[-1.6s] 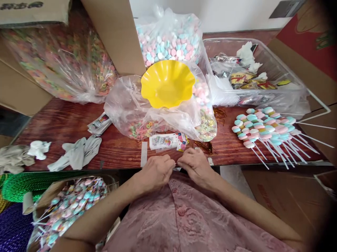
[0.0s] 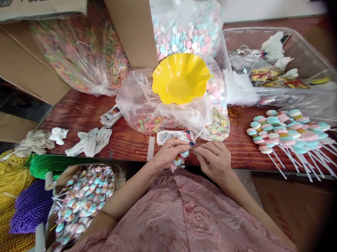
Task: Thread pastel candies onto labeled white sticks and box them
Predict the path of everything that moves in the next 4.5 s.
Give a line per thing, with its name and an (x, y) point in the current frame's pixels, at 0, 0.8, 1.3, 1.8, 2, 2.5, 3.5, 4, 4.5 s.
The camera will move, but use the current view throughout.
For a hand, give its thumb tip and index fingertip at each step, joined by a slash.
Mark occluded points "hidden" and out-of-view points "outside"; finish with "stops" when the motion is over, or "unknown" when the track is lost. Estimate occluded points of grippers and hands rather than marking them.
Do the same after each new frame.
wrapped pastel candy skewer: (182, 156) (177, 161) (176, 155) (179, 156) (179, 157) (182, 152) (175, 181) (176, 159) (177, 138)
gold twist tie: (193, 146) (187, 156) (188, 151) (183, 146) hidden hidden hidden hidden hidden
left hand: (193, 147)/(190, 149) (185, 154)/(184, 156) (184, 148)/(183, 150) (187, 148)/(188, 152) (184, 149)/(185, 152) (187, 147)/(188, 152) (187, 190)/(185, 185) (178, 161)/(175, 164) unknown
right hand: (197, 150)/(193, 152) (184, 160)/(191, 152) (191, 154)/(189, 157) (189, 151)/(180, 146) (187, 150)/(179, 145) (187, 151)/(189, 154) (191, 182)/(189, 181) (185, 150)/(187, 155) (178, 141)/(178, 145)

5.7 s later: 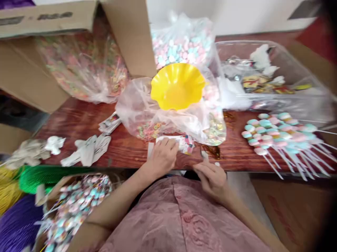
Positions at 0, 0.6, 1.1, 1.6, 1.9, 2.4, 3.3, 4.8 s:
pastel candy skewer with blue tip: hidden hidden hidden (219, 145) (200, 150) (204, 149) (204, 150) (187, 157)
clear printed candy wrapper: (176, 143) (176, 143) (176, 143) (178, 144) (175, 143) (179, 145) (178, 146) (179, 155)
left hand: (170, 155)/(172, 152) (177, 142)/(177, 146) (174, 140)/(174, 144) (172, 144)/(172, 147) (173, 144)/(173, 145) (179, 148)/(176, 148) (176, 147)/(177, 148) (179, 154)/(182, 155)
right hand: (200, 171)/(193, 170) (290, 151)/(290, 151) unknown

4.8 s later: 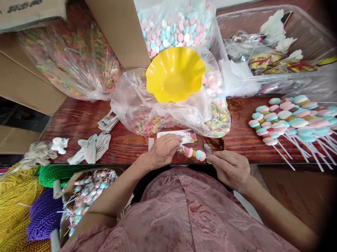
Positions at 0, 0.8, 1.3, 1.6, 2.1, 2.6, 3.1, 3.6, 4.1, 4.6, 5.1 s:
pastel candy skewer with blue tip: (187, 152) (187, 153) (186, 157) (184, 158) (178, 152) (177, 153) (176, 156) (183, 152) (191, 158) (170, 163) (170, 169)
clear printed candy wrapper: (180, 148) (180, 154) (182, 157) (183, 158) (178, 152) (177, 153) (176, 156) (183, 153) (191, 160) (169, 165) (168, 170)
left hand: (178, 149)/(181, 149) (180, 165)/(178, 160) (188, 164)/(181, 162) (188, 164)/(189, 158) (184, 163)/(180, 159) (193, 166)/(191, 155) (185, 148)/(185, 151) (182, 140)/(189, 141) (190, 145)/(192, 147) (185, 157)/(182, 162) (186, 156)/(183, 163)
right hand: (215, 160)/(208, 158) (218, 154)/(209, 154) (203, 161)/(199, 164) (191, 157)/(188, 161) (202, 143)/(198, 147) (187, 147)/(189, 151) (188, 142)/(188, 148) (189, 141)/(186, 143) (189, 139)/(186, 140) (190, 153)/(180, 151) (192, 154)/(188, 153)

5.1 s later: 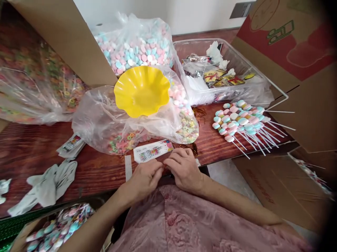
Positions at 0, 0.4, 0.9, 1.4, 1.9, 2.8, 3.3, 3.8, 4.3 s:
pastel candy skewer with blue tip: (147, 187) (148, 192) (147, 169) (147, 174) (159, 177) (155, 185) (153, 177) (151, 170) (156, 168)
clear printed candy wrapper: (145, 189) (145, 193) (146, 186) (146, 178) (159, 180) (153, 190) (152, 178) (151, 170) (156, 168)
gold twist tie: hidden hidden hidden (175, 150) (168, 156) (164, 163) hidden hidden hidden
left hand: (162, 169)/(161, 177) (162, 183)/(157, 189) (153, 166)/(152, 174) (152, 160)/(158, 160) (164, 163)/(166, 166) (162, 168)/(163, 172) (158, 160)/(161, 166) (154, 162)/(154, 172) (158, 167)/(156, 179)
right hand: (168, 165)/(164, 165) (166, 176)/(162, 179) (169, 144)/(170, 144) (177, 141)/(175, 142) (174, 151)/(174, 154) (170, 170)/(168, 170) (163, 164)/(152, 162) (158, 163)/(150, 155) (158, 170)/(163, 172)

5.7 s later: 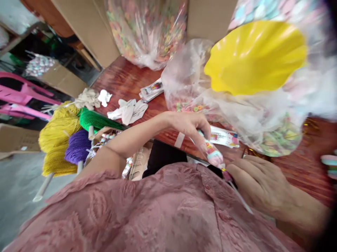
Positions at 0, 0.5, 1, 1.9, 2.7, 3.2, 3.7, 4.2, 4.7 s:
pastel candy skewer with blue tip: (213, 154) (218, 159) hidden hidden hidden hidden hidden hidden hidden
pastel candy skewer with pink tip: hidden hidden hidden hidden hidden (262, 149) (255, 147) (260, 157) (268, 169)
clear printed candy wrapper: (213, 154) (217, 163) hidden hidden hidden hidden hidden hidden hidden
clear printed candy wrapper: (223, 137) (223, 137) (223, 137) (223, 137) (223, 137) (218, 133) (218, 132) (220, 134) (220, 134)
gold twist tie: (223, 169) (224, 141) hidden hidden hidden hidden hidden hidden hidden
left hand: (208, 155)/(210, 145) (233, 110)/(235, 102) (179, 147)/(183, 146) (215, 140)/(214, 143) (214, 135)/(212, 136) (215, 136)/(213, 137) (216, 137)/(213, 139) (215, 138)/(214, 139) (213, 137)/(212, 140)
right hand: (229, 172)/(223, 175) (227, 139)/(230, 148) unknown

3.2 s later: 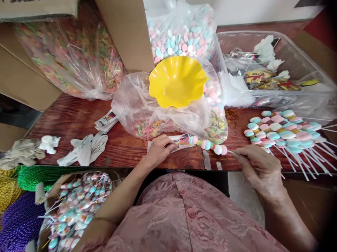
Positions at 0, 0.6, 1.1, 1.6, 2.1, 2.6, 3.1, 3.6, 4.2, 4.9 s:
pastel candy skewer with pink tip: (207, 145) (205, 145) (209, 152) (214, 161) (217, 164) (214, 161) (211, 158) (208, 156) (219, 149) (200, 153)

